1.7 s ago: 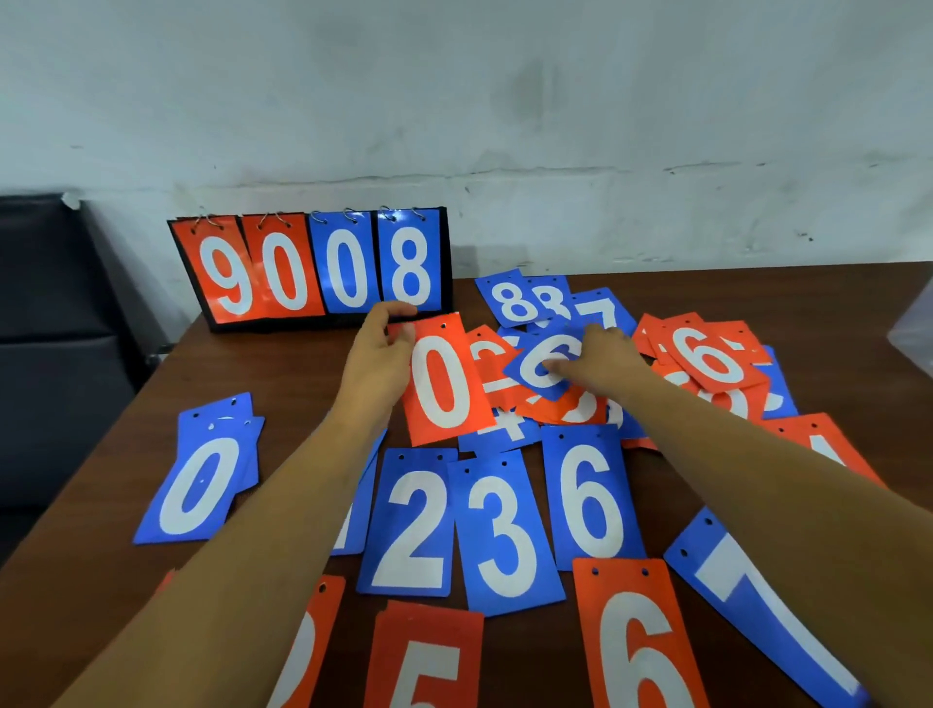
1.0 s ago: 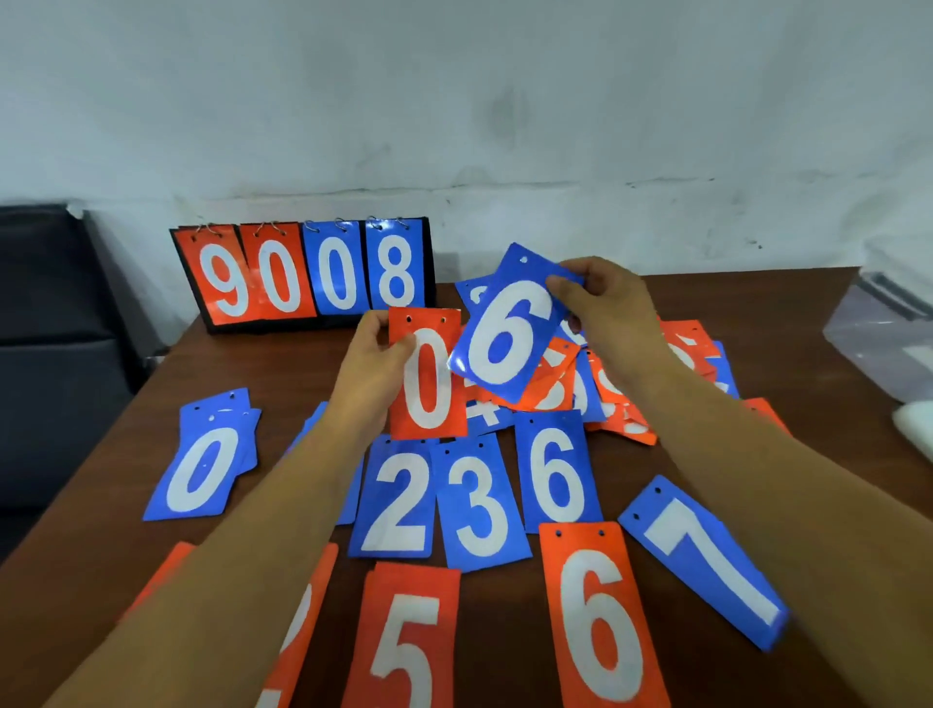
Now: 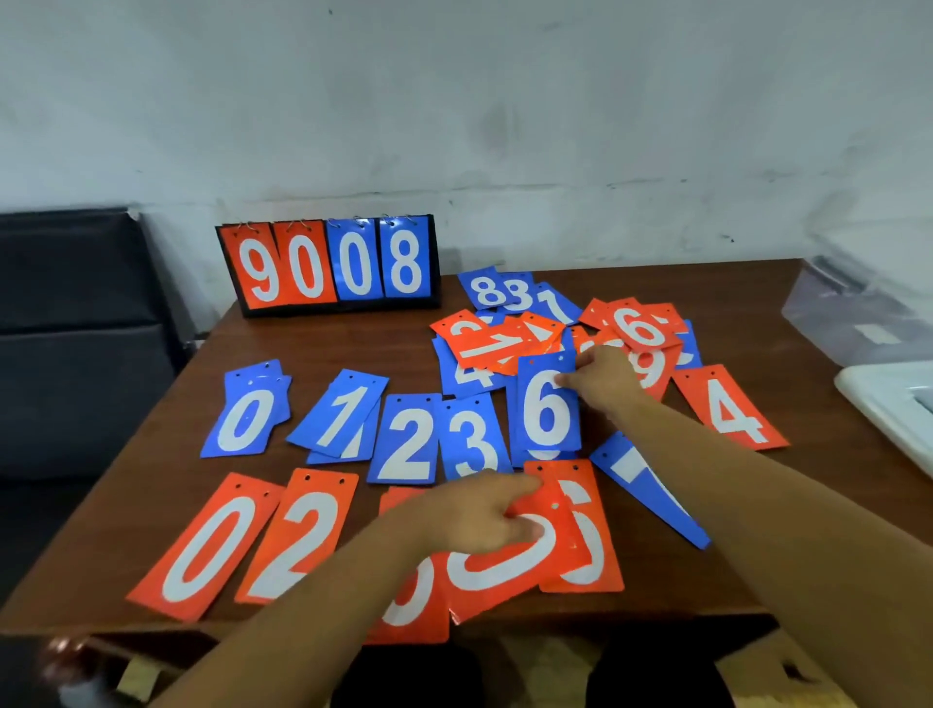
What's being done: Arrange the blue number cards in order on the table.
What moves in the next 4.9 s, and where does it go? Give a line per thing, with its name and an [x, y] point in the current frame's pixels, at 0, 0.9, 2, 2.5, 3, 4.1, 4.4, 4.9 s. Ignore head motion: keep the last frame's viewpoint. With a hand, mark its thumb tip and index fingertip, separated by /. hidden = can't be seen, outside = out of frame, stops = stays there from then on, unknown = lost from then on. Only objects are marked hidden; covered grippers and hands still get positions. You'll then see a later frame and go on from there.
red 0 card: [504, 552] [347, 453] [212, 526] stops
blue 6 card: [548, 404] [551, 425] stops
red 1 card: [490, 345] [490, 345] [490, 345] [490, 345] [492, 346] [432, 305] [416, 339] [507, 420]
red 7 card: hidden hidden hidden hidden [535, 332] [577, 286] [547, 336] [547, 488]
left hand: [546, 524]/[542, 503] [293, 425]/[300, 420] [213, 471]/[209, 459] [414, 354]/[410, 352] [483, 358]/[467, 330] [434, 320]/[425, 303] [414, 360]/[388, 298] [526, 463]/[523, 444]
right hand: [553, 376]/[574, 369] [382, 436]/[390, 439] [298, 442]/[322, 441] [505, 346]/[520, 337] [519, 363]/[529, 351] [599, 251]/[595, 247] [581, 282]/[586, 274] [569, 420]/[580, 408]

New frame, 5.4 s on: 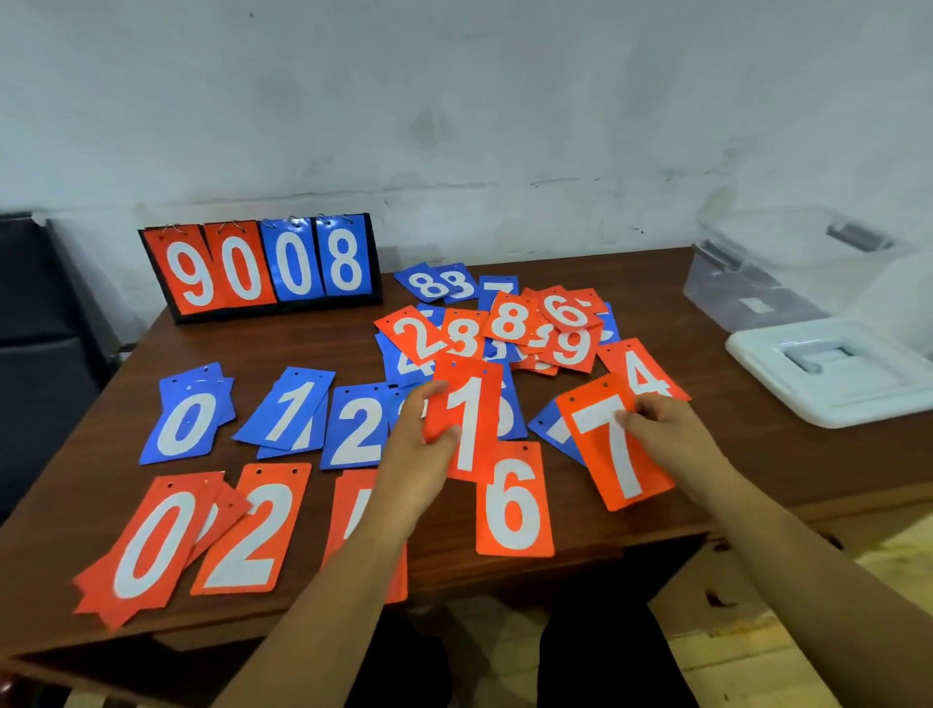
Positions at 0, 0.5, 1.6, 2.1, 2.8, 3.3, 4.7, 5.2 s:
red 0 card: [153, 543] [153, 543] [153, 543] [153, 543] [153, 543] [121, 549] [88, 551] [88, 551]
red 1 card: [464, 418] [477, 410] [316, 421] [282, 403] [200, 428] [237, 510] [183, 535] [183, 535]
red 7 card: [615, 441] [614, 417] hidden hidden hidden [595, 492] stops
stack of blue 0 cards: [187, 419] [187, 419] [187, 419] [189, 407] [135, 414] [135, 422] stops
blue 7 card: [557, 428] [571, 383] [594, 394] stops
red 0 card: [222, 511] [222, 511] [222, 511] [222, 511] [222, 511] [161, 523] [11, 587] [11, 587]
left hand: [459, 420]/[453, 381] [474, 412]/[438, 375] [250, 454]/[256, 443] [204, 435]/[202, 410] [103, 447]/[118, 440] [121, 525]/[122, 487] [294, 353]/[285, 347] [401, 332]/[381, 310]
right hand: [618, 408]/[618, 407] [625, 386]/[636, 383] [327, 394]/[328, 391] [293, 375]/[302, 377] [220, 396]/[226, 393] [248, 472]/[245, 466] [408, 344]/[430, 321] [458, 344]/[471, 330]

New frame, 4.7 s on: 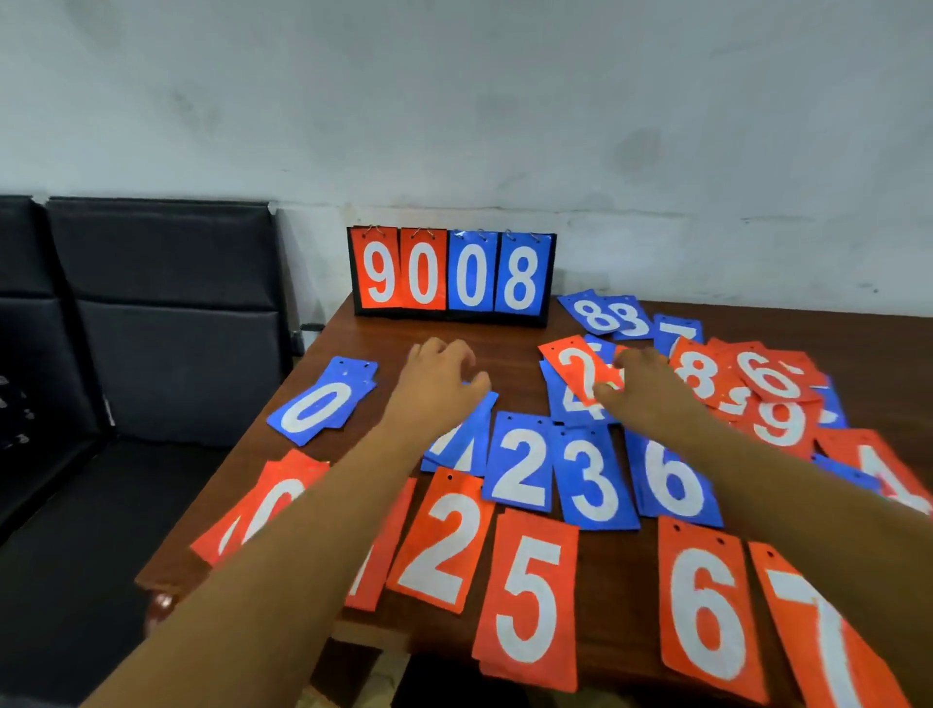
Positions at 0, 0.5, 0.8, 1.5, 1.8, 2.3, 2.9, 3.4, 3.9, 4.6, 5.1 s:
red 2 card: [579, 368] [580, 368] [575, 342] [566, 369] [595, 345] [699, 425] [781, 513] [577, 505] [436, 543] stops
red 8 card: [612, 372] [635, 381] [632, 387] [672, 322] [695, 384] [871, 579] outside stops
left hand: [480, 373]/[469, 364] [567, 363]/[547, 335] [547, 321]/[547, 320] [550, 331]/[543, 321] [576, 313]/[574, 298] [685, 378]/[681, 374] [757, 465]/[747, 454] [458, 492]/[475, 479] [373, 521]/[384, 489] [543, 397]/[544, 394] [697, 371]/[654, 329]
right hand: [596, 385]/[619, 363] [636, 391]/[649, 376] [628, 369]/[644, 349] [706, 278]/[704, 278] [739, 338]/[726, 330] [852, 506]/[852, 490] [877, 489]/[876, 493] [587, 465]/[595, 428] [459, 515]/[481, 469] [645, 402]/[653, 391] [778, 402]/[785, 394]

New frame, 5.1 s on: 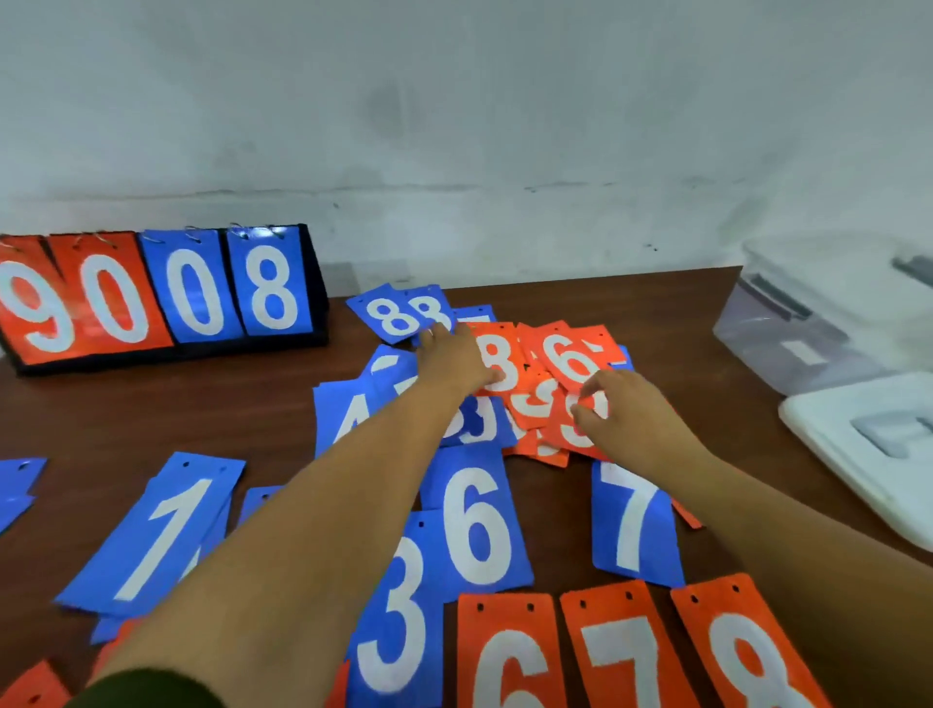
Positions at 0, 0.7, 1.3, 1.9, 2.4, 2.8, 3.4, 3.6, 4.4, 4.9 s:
red 8 card: [497, 359] [453, 336] [373, 459] [298, 611] outside outside outside stops
red 6 card: [569, 358] [561, 354] [508, 471] outside stops
red 9 card: [580, 420] [580, 420] [580, 420] [580, 420] [580, 420] [580, 420] [580, 420] [580, 420] [592, 368] [570, 444]
red 4 card: [687, 471] [687, 471] [687, 471] [687, 471] [687, 471] [687, 471] [681, 463] [688, 458] [725, 403] [669, 454]
left hand: [502, 370]/[454, 327] [430, 343]/[443, 339] [345, 456]/[336, 385] [263, 602]/[236, 568] [619, 670]/[584, 618] [684, 702]/[647, 597] [664, 676]/[649, 603] [659, 563]/[640, 526] [568, 364]/[566, 350] [553, 461]/[555, 450]
right hand: [576, 403]/[583, 388] [574, 338]/[585, 326] [540, 436]/[541, 443] [516, 674]/[543, 639] [663, 602]/[661, 601] [782, 652]/[803, 645] [681, 473]/[727, 447] [687, 472]/[727, 445] [752, 404]/[745, 407] [631, 454]/[601, 448]

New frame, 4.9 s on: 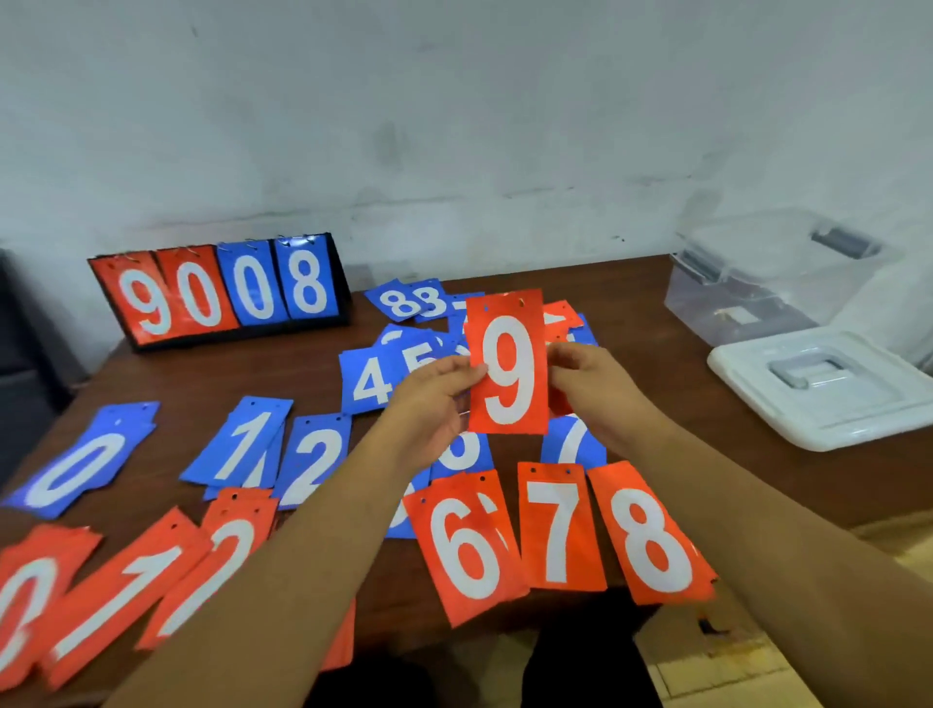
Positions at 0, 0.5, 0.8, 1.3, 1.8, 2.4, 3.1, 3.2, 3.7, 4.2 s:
red 1 card: [120, 596] [120, 596] [120, 596] [120, 596] [120, 596] [120, 596] [120, 596] [120, 596] [135, 572] [98, 584]
red 2 card: [213, 572] [213, 572] [213, 572] [213, 572] [213, 572] [221, 533] [207, 561] [208, 562] [184, 573] [193, 543]
red 9 card: [507, 363] [568, 396] [682, 454] [706, 480] [697, 475] stops
red 4 card: [580, 373] [505, 408] [532, 426] [508, 431] [409, 468] [271, 604] [309, 588] [312, 585] [307, 603] [307, 603]
stack of red 5 cards: [309, 588] [309, 588] [309, 588] [309, 588] [309, 588] [309, 588] [370, 568] [372, 566] [375, 555] [375, 555]
left hand: [487, 365]/[493, 363] [504, 399]/[508, 395] [514, 421]/[503, 394] [496, 429]/[479, 415] [375, 480]/[372, 464] [200, 607]/[224, 553] [197, 575]/[219, 540] [188, 569]/[214, 533] [139, 565]/[144, 529] [148, 501]/[152, 482]
right hand: [543, 363]/[524, 361] [588, 377]/[580, 369] [688, 430]/[705, 419] [683, 429]/[700, 418] [422, 437]/[427, 422] [289, 562]/[294, 567] [294, 540]/[313, 514] [288, 536]/[300, 488] [195, 623]/[189, 565] [224, 517]/[238, 485]

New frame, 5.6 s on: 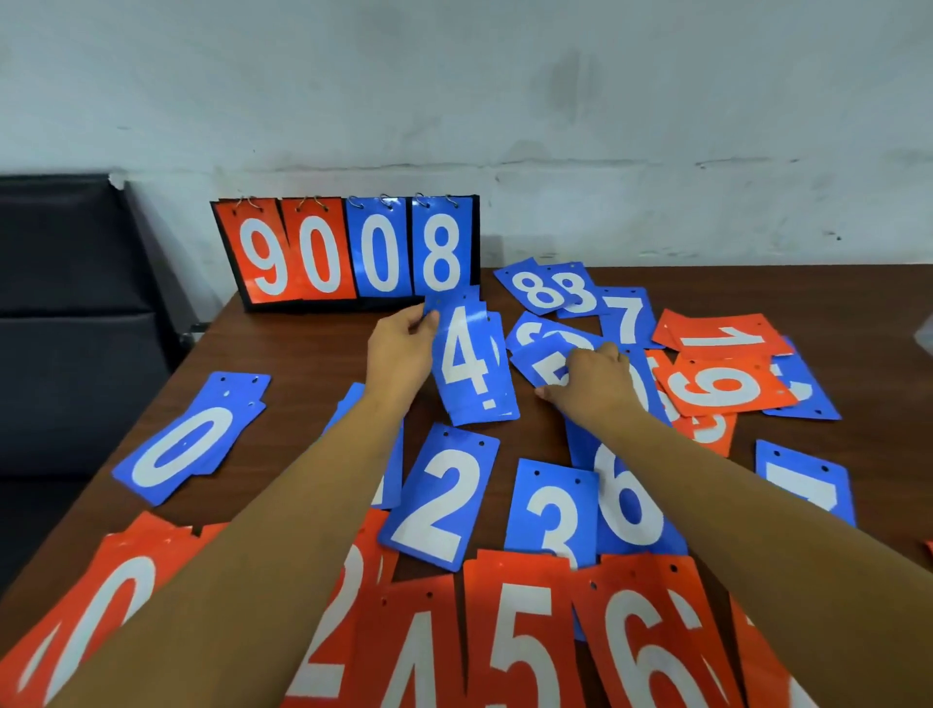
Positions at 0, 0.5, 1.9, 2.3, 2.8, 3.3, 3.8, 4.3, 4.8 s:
blue 6 card: [630, 496] [630, 496] [630, 496] [690, 518] outside stops
red 6 card: [649, 642] [649, 642] [649, 642] [649, 642] [649, 642] [666, 677] [678, 704] [678, 704] outside
blue 4 card: [462, 350] [483, 341] [536, 431] [513, 452] [622, 487] [674, 497] [664, 491] [616, 510] [620, 534]
stack of red 5 cards: [522, 635] [522, 635] [522, 635] [522, 635] [522, 635] [522, 635] [519, 666] [508, 628] [489, 664]
blue 5 card: [558, 368] [558, 373] hidden [589, 400] stops
left hand: [433, 311]/[444, 315] [462, 303]/[446, 307] [518, 373]/[518, 363] [507, 397]/[499, 400] [609, 432]/[585, 426] outside/[697, 674] [579, 544]/[586, 504] [537, 514]/[544, 475] [540, 627]/[543, 560]
right hand: [538, 383]/[573, 366] [534, 346]/[539, 335] [584, 417]/[590, 434] [661, 545]/[648, 491] [653, 458]/[658, 459] [702, 487]/[695, 481] [686, 470]/[694, 469] [632, 487]/[651, 478] [612, 631]/[621, 575]

